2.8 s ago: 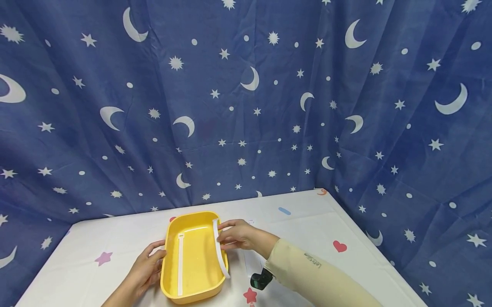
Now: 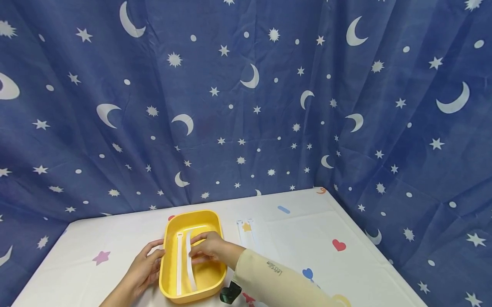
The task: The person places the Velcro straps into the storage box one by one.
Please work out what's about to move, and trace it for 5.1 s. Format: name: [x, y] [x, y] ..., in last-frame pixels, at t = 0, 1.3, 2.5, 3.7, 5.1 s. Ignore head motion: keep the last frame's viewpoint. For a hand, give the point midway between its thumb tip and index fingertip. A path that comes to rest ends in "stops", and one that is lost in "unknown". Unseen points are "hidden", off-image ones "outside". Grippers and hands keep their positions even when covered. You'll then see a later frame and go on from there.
right hand: [188, 250] [189, 252] [193, 235] [262, 221] [256, 235]

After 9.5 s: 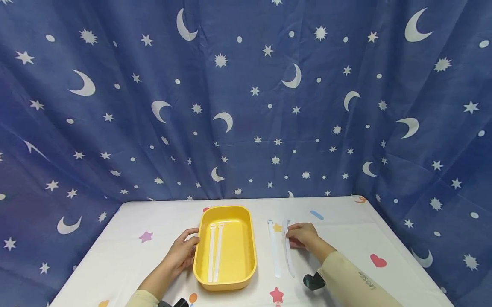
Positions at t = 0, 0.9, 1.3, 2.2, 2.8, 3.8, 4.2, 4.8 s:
white Velcro strap: [286, 247] [287, 245] [286, 245] [279, 243] [273, 242] [256, 241] [249, 241] [240, 244]
right hand: [287, 233] [286, 230] [285, 229] [278, 227] [271, 226] [255, 226] [248, 226] [238, 229]

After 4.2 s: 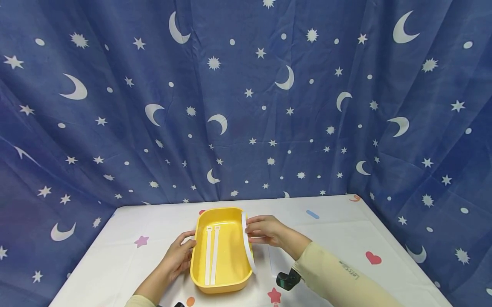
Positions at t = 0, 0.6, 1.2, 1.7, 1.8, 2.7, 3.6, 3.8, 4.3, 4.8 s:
white Velcro strap: [246, 242] [237, 245] [230, 248] [224, 251] [223, 251] [220, 255] stops
right hand: [244, 227] [235, 231] [227, 234] [223, 236] [222, 237] [220, 246] [223, 245] [221, 242] [246, 213] [270, 225]

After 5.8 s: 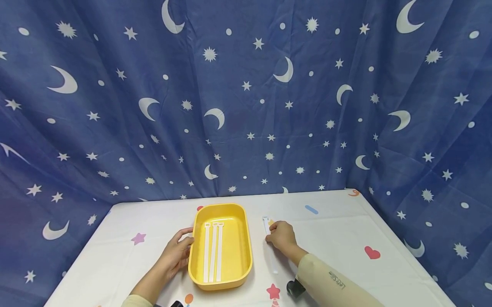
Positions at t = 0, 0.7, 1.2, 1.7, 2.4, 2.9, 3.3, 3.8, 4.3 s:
white Velcro strap: [270, 246] [272, 245] [273, 244] [273, 244] [273, 245] [269, 244] [269, 243] [266, 243] [259, 244]
right hand: [268, 235] [270, 234] [269, 234] [270, 234] [270, 232] [268, 231] [267, 227] [263, 226] [256, 227]

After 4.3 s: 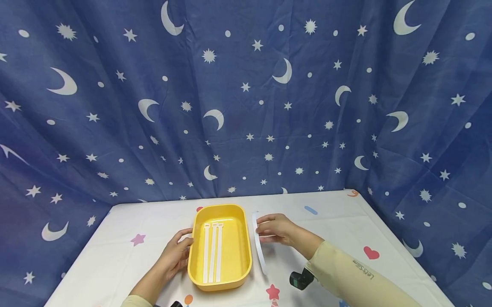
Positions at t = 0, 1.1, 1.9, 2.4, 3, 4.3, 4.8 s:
white Velcro strap: [258, 243] [239, 244] [229, 246] [224, 251] stops
right hand: [255, 227] [237, 227] [227, 231] [223, 238] [225, 240] [228, 244] [229, 242]

